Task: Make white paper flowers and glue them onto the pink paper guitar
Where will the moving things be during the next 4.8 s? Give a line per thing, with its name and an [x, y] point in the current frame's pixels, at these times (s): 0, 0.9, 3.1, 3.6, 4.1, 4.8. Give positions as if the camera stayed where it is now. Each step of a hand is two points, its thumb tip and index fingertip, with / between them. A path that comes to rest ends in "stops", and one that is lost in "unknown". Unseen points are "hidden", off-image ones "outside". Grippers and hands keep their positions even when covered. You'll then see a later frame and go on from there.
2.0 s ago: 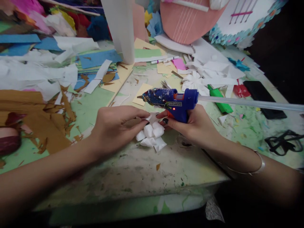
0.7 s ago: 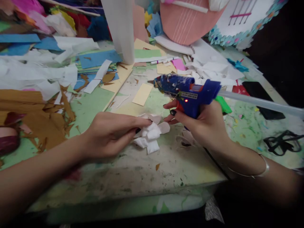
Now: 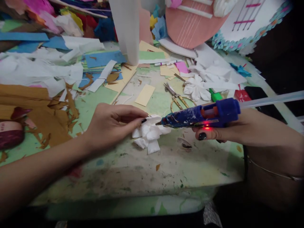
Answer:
blue hot glue gun: [202, 117] [199, 117] [223, 114] [254, 94] [253, 95] [252, 97]
left hand: [143, 119]/[150, 119] [143, 118]/[152, 120] [147, 125]/[153, 125] [147, 132]/[153, 132] [148, 136]/[160, 136] [148, 139]/[159, 138]
right hand: [198, 135]/[194, 136] [195, 135]/[183, 131] [217, 139]/[207, 134] [240, 120]/[227, 114] unknown

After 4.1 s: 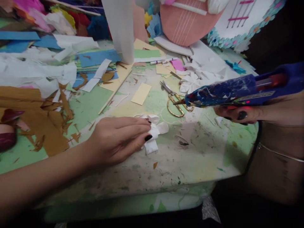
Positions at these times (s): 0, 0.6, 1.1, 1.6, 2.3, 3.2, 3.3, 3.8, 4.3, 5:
blue hot glue gun: [246, 91] [245, 92] [245, 93] [245, 92] [271, 58] [183, 98] [181, 99] [179, 102] [200, 98] [177, 118]
white paper flower with folded petals: [150, 133] [150, 133] [148, 133] [148, 133] [148, 133] [142, 129] stops
left hand: [145, 135]/[156, 134] [144, 137]/[155, 136] [126, 111]/[141, 118] [139, 130]/[152, 131] [139, 117]/[148, 105] [133, 114]/[135, 117] [138, 115]/[140, 116] [143, 114]/[144, 115] [137, 113]/[142, 112] [135, 114]/[143, 114]

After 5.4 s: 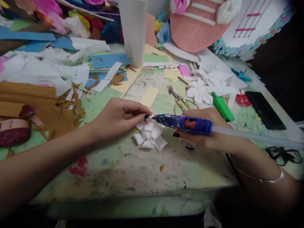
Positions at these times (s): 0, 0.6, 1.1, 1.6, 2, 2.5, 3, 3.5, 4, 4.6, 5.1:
blue hot glue gun: [184, 124] [189, 123] [189, 122] [193, 119] [214, 107] [222, 102] [223, 102] [222, 101] [225, 99] [221, 98] [204, 105]
white paper flower with folded petals: [150, 132] [151, 132] [151, 132] [151, 132] [152, 133] [153, 133] [154, 134] [154, 133] [152, 133] [151, 134] [150, 140]
left hand: [146, 116]/[153, 116] [146, 115]/[152, 113] [147, 114]/[152, 111] [146, 114]/[151, 111] [151, 127]/[154, 117] [150, 133]/[158, 125] [150, 134]/[158, 136] [147, 135]/[161, 136] [143, 153]/[164, 109] [152, 145]/[163, 115] [149, 133]/[147, 120]
right hand: [179, 134]/[188, 133] [180, 131]/[189, 131] [181, 130]/[191, 131] [187, 125]/[197, 127] [197, 113]/[208, 116] [201, 108]/[210, 110] [200, 109]/[215, 113] [201, 109]/[216, 112] [202, 107]/[218, 112] [200, 107]/[210, 108] [186, 117]/[192, 113]

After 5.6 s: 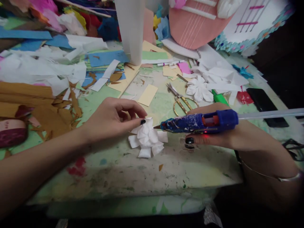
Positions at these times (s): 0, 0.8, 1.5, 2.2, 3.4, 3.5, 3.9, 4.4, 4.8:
blue hot glue gun: [200, 123] [181, 125] [181, 124] hidden [242, 95] stops
left hand: [144, 120]/[144, 120] [147, 118]/[147, 120] [145, 118]/[148, 118] [142, 110]/[148, 109] [145, 137]/[155, 130] [144, 137]/[156, 131] [142, 135]/[155, 134] [140, 136]/[156, 133] [139, 133]/[154, 129]
right hand: [187, 140]/[191, 135] [174, 135]/[187, 134] [173, 132]/[187, 132] unknown

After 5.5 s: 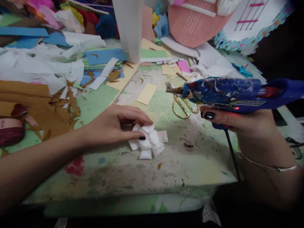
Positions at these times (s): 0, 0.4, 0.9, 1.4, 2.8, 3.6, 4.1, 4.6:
blue hot glue gun: [241, 94] [241, 95] [242, 94] [241, 95] [186, 110] [184, 109] [184, 107] [184, 105]
white paper flower with folded petals: [148, 141] [148, 141] [148, 141] [148, 141] [148, 141] [149, 143] [149, 135] [155, 132]
left hand: [145, 135]/[154, 128] [147, 132]/[154, 132] [144, 132]/[155, 134] [145, 130]/[150, 134] [140, 145]/[158, 127] [146, 151]/[164, 129] [146, 139]/[158, 121] [150, 133]/[153, 121]
right hand: [202, 116]/[210, 106] [202, 117]/[210, 105] [202, 117]/[209, 107] [203, 117]/[210, 104] [179, 127]/[180, 118] [177, 128]/[179, 119] [177, 126]/[179, 117] [175, 125]/[173, 112]

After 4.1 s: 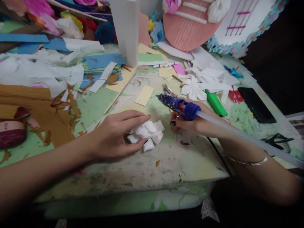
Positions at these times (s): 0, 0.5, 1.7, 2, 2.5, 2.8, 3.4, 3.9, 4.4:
blue hot glue gun: [180, 107] [179, 105] [201, 118] [187, 125] [181, 127] [182, 126] [188, 121] [213, 111] [218, 106]
white paper flower with folded petals: [147, 134] [152, 130] [149, 134] [147, 134] [147, 133] [148, 134] [149, 133] [149, 134] [149, 136]
left hand: [144, 137]/[156, 120] [148, 131]/[150, 121] [147, 117]/[148, 117] [145, 115]/[146, 115] [146, 114]/[146, 114] [145, 113]/[148, 114] [146, 110]/[147, 112] [147, 116]/[147, 110] [146, 136]/[151, 123]
right hand: [173, 125]/[175, 117] [171, 124]/[169, 112] [185, 132]/[192, 130] [182, 136]/[191, 136] [177, 134]/[183, 136] [176, 134]/[185, 136] [178, 130]/[184, 130] [186, 117]/[197, 120] [188, 113]/[198, 117]

